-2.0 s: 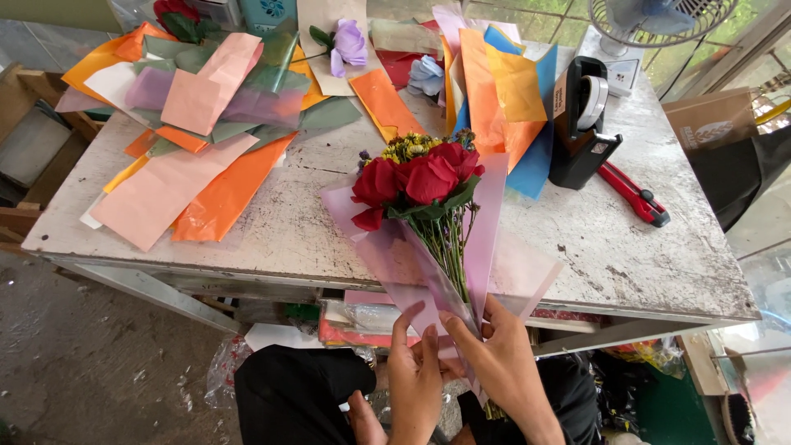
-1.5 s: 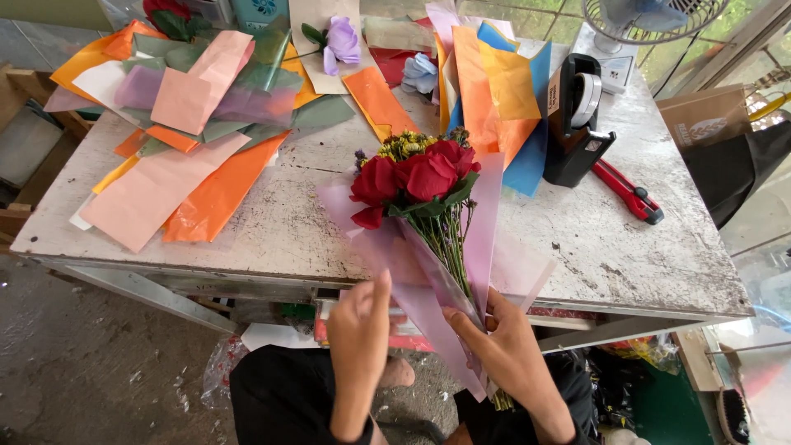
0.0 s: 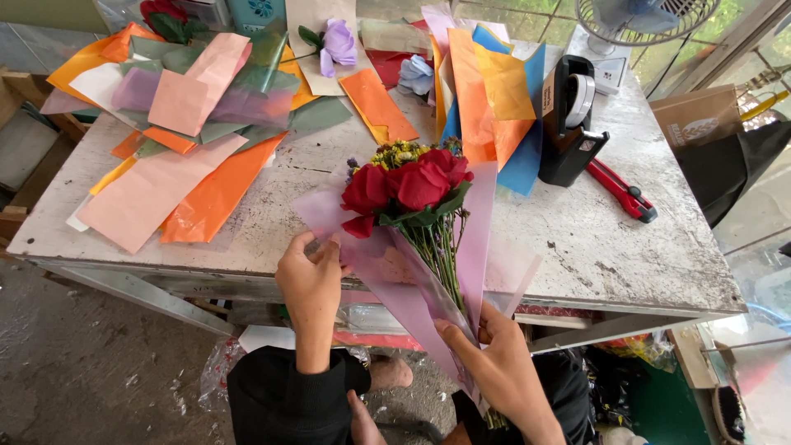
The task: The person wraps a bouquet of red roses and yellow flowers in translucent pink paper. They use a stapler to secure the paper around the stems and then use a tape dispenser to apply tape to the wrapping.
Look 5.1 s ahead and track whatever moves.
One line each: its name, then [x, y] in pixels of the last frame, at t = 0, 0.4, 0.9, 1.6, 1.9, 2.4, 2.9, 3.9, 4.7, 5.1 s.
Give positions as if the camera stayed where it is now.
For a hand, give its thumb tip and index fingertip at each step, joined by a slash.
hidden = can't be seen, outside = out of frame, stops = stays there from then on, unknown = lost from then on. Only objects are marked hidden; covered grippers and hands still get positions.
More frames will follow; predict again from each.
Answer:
left hand: [335, 240]/[325, 234] [421, 334]/[425, 341] [441, 343]/[459, 345] [443, 350]/[462, 350] [438, 351]/[443, 340] [437, 345]/[430, 335] [440, 340]/[438, 336] [443, 331]/[457, 327] [445, 336]/[455, 326] [447, 337]/[456, 325]
right hand: [438, 322]/[438, 309] [437, 323]/[444, 319] [450, 339]/[468, 321] [451, 345]/[464, 325] [450, 345]/[467, 322] [446, 361]/[470, 323] [454, 364]/[474, 324] [514, 338]/[525, 326] [502, 303]/[513, 283] [506, 297]/[507, 276]

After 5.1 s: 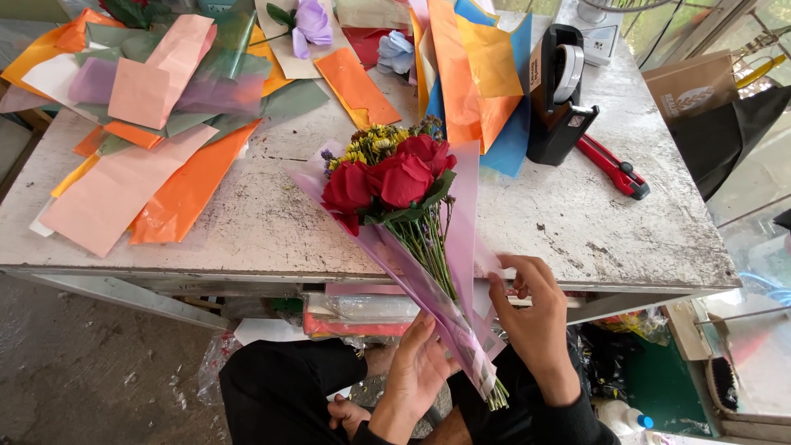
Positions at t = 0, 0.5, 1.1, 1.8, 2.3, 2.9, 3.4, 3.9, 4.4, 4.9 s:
left hand: [433, 324]/[444, 311] [431, 321]/[444, 309] [430, 318]/[443, 304] [430, 316]/[445, 307] [431, 316]/[446, 299] [430, 314]/[446, 301] [412, 333]/[377, 319] [479, 305]/[387, 258] [436, 318]/[371, 310] [446, 289]/[408, 265]
right hand: [493, 280]/[493, 259] [493, 274]/[488, 259] [477, 292]/[473, 291] [477, 305]/[468, 289] [488, 305]/[489, 290] [483, 281]/[501, 253] [493, 261]/[523, 253] [490, 262]/[497, 265] [494, 261]/[500, 261] [495, 257]/[500, 260]

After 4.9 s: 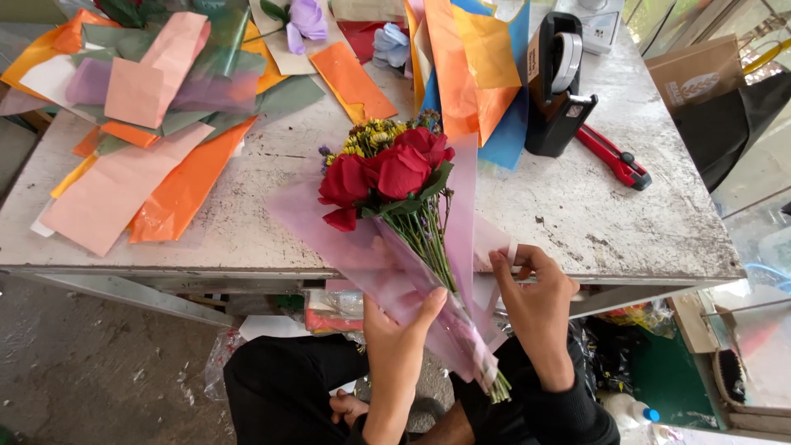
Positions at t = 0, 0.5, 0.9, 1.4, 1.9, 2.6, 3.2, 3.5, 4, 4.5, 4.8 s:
red rose bouquet in pink wrapping paper: [410, 230] [399, 191] [396, 194] [395, 191] [395, 192] [382, 185] [387, 188] stops
left hand: [443, 289]/[405, 265] [421, 246]/[370, 226] [417, 252]/[340, 229] [425, 234]/[374, 198] [455, 252]/[392, 206] [414, 234]/[369, 189] [425, 249]/[381, 202] [431, 251]/[382, 207] [379, 271]/[362, 264] [393, 280]/[400, 290] [393, 281]/[397, 281]
right hand: [494, 255]/[499, 259] [480, 223]/[484, 225] [471, 225]/[478, 220] [472, 226]/[477, 222] [471, 234]/[472, 220] [429, 259]/[422, 242] [458, 240]/[434, 228] [459, 240]/[442, 233] [466, 244]/[462, 233] [406, 281]/[426, 261] [406, 281]/[424, 259]

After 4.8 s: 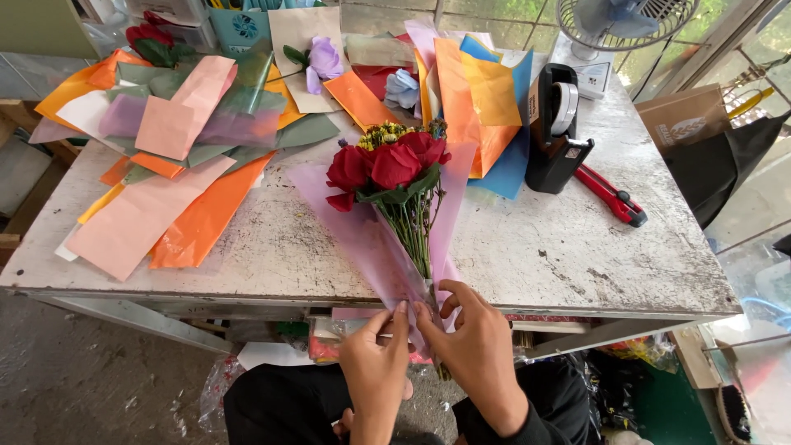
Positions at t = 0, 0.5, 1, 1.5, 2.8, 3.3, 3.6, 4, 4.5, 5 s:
left hand: [405, 310]/[407, 310] [398, 307]/[399, 285] [405, 312]/[411, 285] [398, 302]/[419, 287] [414, 275]/[429, 284] [407, 275]/[426, 286] [418, 280]/[434, 283] [415, 280]/[432, 283] [421, 270]/[426, 283] [419, 270]/[425, 283]
right hand: [417, 310]/[434, 289] [420, 304]/[435, 290] [416, 312]/[434, 289] [419, 313]/[435, 291] [450, 277]/[456, 282] [446, 272]/[455, 267] [452, 284]/[447, 277] [451, 293]/[438, 281] [447, 288]/[444, 266] [446, 289]/[441, 272]

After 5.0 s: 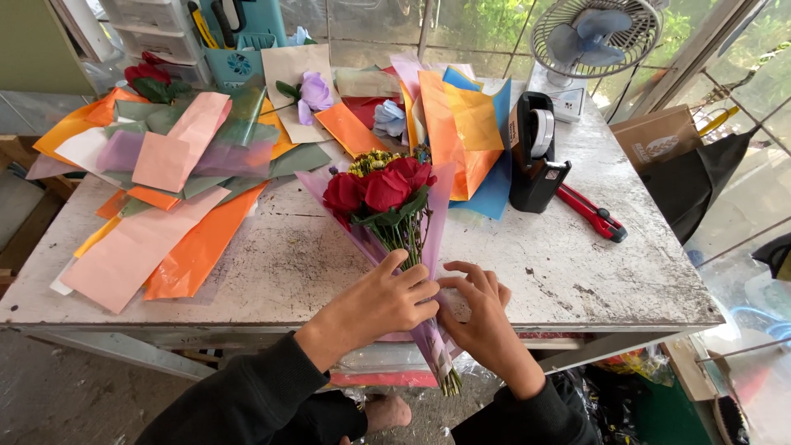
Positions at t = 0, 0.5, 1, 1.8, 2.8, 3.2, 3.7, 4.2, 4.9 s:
left hand: [410, 291]/[416, 304] [412, 293]/[417, 305] [407, 296]/[417, 304] [415, 295]/[428, 300] [423, 289]/[437, 293] [423, 284]/[471, 281] [425, 289]/[473, 287] [427, 290]/[441, 292] [459, 284]/[459, 286]
right hand: [437, 309]/[431, 293] [441, 302]/[435, 286] [450, 296]/[447, 304] [439, 307]/[443, 305] [443, 308]/[448, 283] [445, 309]/[482, 263] [426, 327]/[493, 267] [447, 324]/[502, 263] [462, 322]/[522, 258]

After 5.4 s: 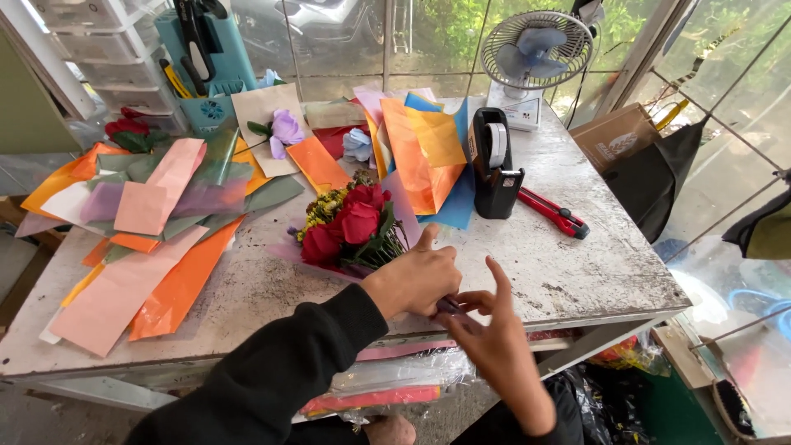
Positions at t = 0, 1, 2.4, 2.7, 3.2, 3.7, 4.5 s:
red rose bouquet in pink wrapping paper: [381, 251] [428, 244] [428, 240] [429, 241] [428, 239] stops
strip of clear tape: hidden hidden [522, 238] [521, 251] [521, 273] [512, 268] hidden
left hand: [438, 295]/[435, 296] [498, 255]/[508, 259] [499, 260]/[495, 243] stops
right hand: [446, 319]/[491, 258] [507, 164]/[523, 163] [538, 304]/[530, 302] [534, 308]/[526, 309] [521, 306]/[515, 310] [515, 283]/[512, 290] [515, 257]/[508, 248]

